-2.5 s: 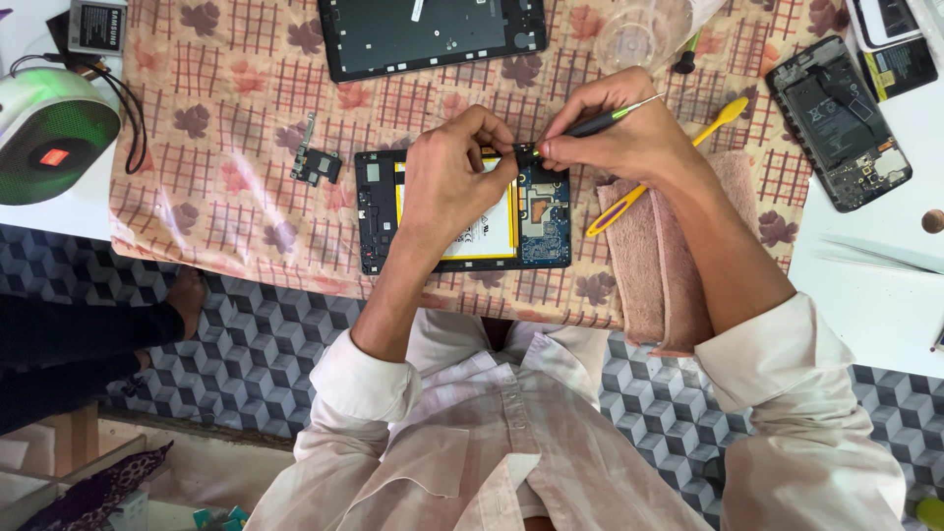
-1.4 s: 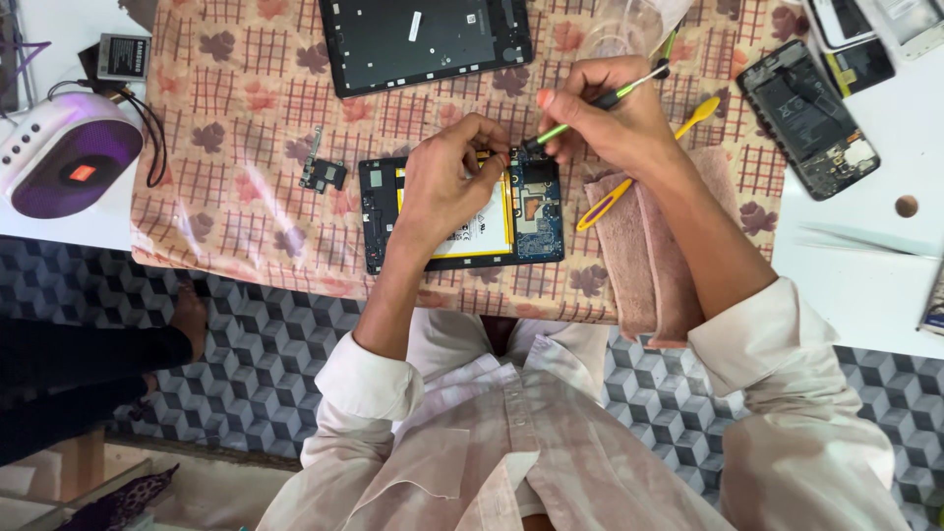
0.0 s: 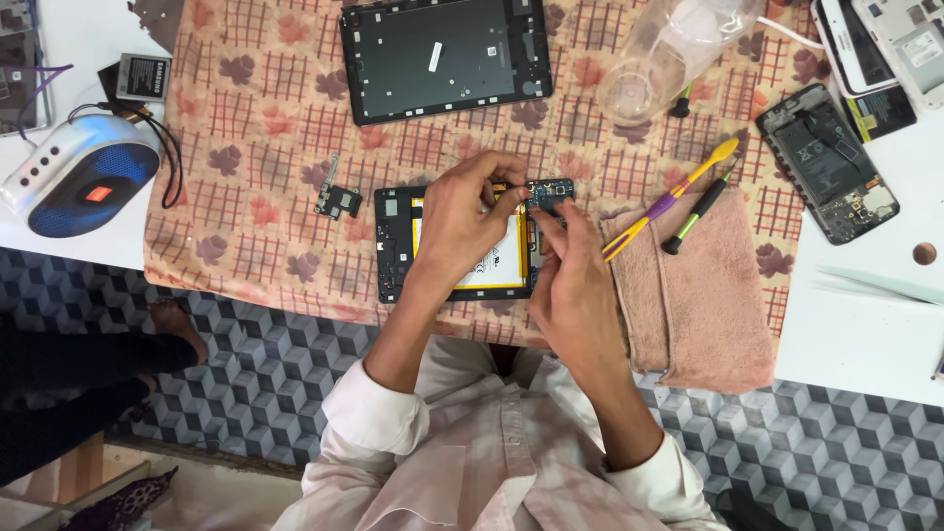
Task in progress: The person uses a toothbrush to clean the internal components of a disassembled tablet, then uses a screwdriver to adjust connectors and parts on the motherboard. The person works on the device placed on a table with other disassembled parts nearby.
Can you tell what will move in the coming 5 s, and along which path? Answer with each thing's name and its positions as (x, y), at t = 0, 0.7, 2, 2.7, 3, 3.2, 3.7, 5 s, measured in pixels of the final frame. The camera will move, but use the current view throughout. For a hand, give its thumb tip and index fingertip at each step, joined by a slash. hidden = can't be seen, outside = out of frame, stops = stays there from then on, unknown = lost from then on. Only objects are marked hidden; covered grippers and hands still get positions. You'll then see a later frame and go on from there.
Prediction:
small black circuit module with metal strip: (338, 199) (338, 199) (338, 199) (338, 199) (338, 199) (338, 199) (446, 253) (574, 238)
left hand: (522, 192)/(521, 168) (523, 195)/(519, 170) (531, 185)/(526, 171) (446, 250)/(453, 234) (404, 238)/(402, 216) (346, 215)/(315, 182) (434, 256)/(435, 230) (523, 224)/(522, 209)
right hand: (554, 255)/(570, 200) (542, 259)/(548, 201) (518, 256)/(559, 205) (540, 280)/(555, 266) (536, 284)/(536, 282) (536, 287)/(534, 285) (529, 296)/(556, 275) (584, 244)/(597, 226)

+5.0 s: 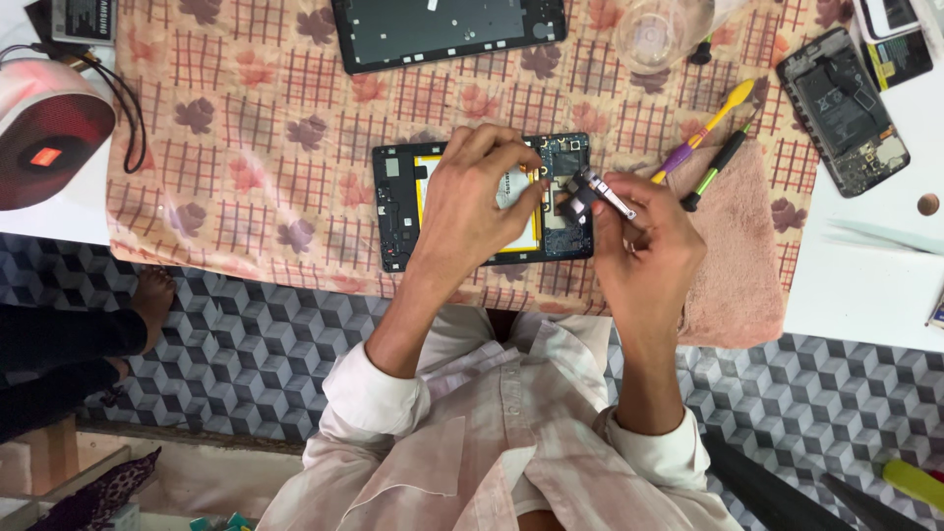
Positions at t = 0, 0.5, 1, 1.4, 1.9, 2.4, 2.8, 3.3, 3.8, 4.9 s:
small black circuit module with metal strip: (590, 196) (602, 182) (641, 178) (610, 190) (594, 192) (577, 194) (583, 176) hidden hidden hidden
left hand: (534, 183)/(534, 166) (520, 170)/(532, 155) (529, 171)/(534, 160) (527, 171)/(533, 159) (526, 170)/(533, 158) (527, 169)/(531, 156) (527, 171)/(531, 157) (541, 177)/(536, 155) (545, 181)/(532, 156) (545, 198)/(548, 159)
right hand: (601, 202)/(615, 183) (613, 159)/(641, 131) (657, 142)/(667, 129) (636, 170)/(655, 163) (646, 185)/(638, 166) (560, 202)/(571, 144) (571, 182)/(588, 139) (581, 194)/(601, 164) (567, 207)/(596, 187) (575, 210)/(598, 195)

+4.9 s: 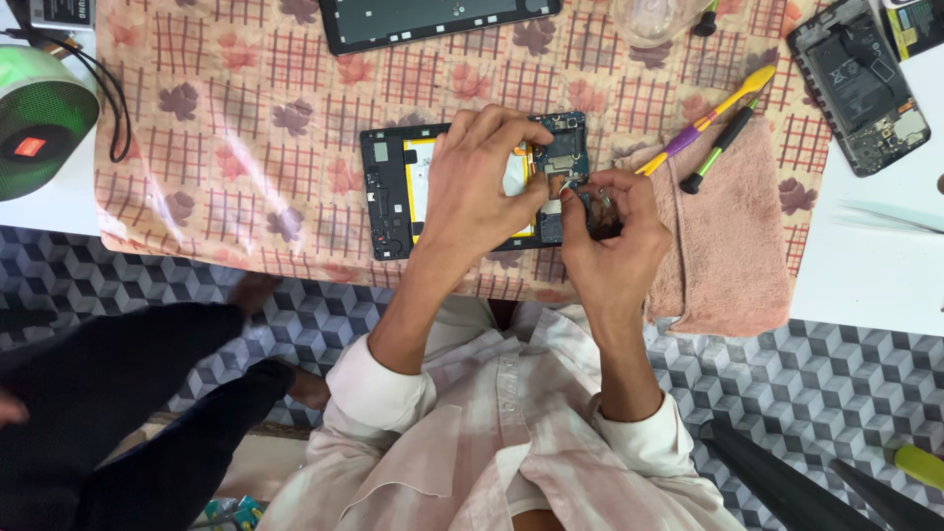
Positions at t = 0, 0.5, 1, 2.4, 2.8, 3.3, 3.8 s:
left hand: (540, 182)/(542, 141) (527, 186)/(537, 146) (522, 172)/(523, 157) (529, 192)/(549, 173) (542, 189)/(527, 182) (539, 201)/(523, 201) (541, 184)/(537, 159)
right hand: (572, 194)/(596, 177) (571, 193)/(601, 177) (578, 196)/(603, 184) (567, 205)/(586, 189) (563, 206)/(586, 185) (565, 205)/(586, 183) (567, 206)/(577, 150)

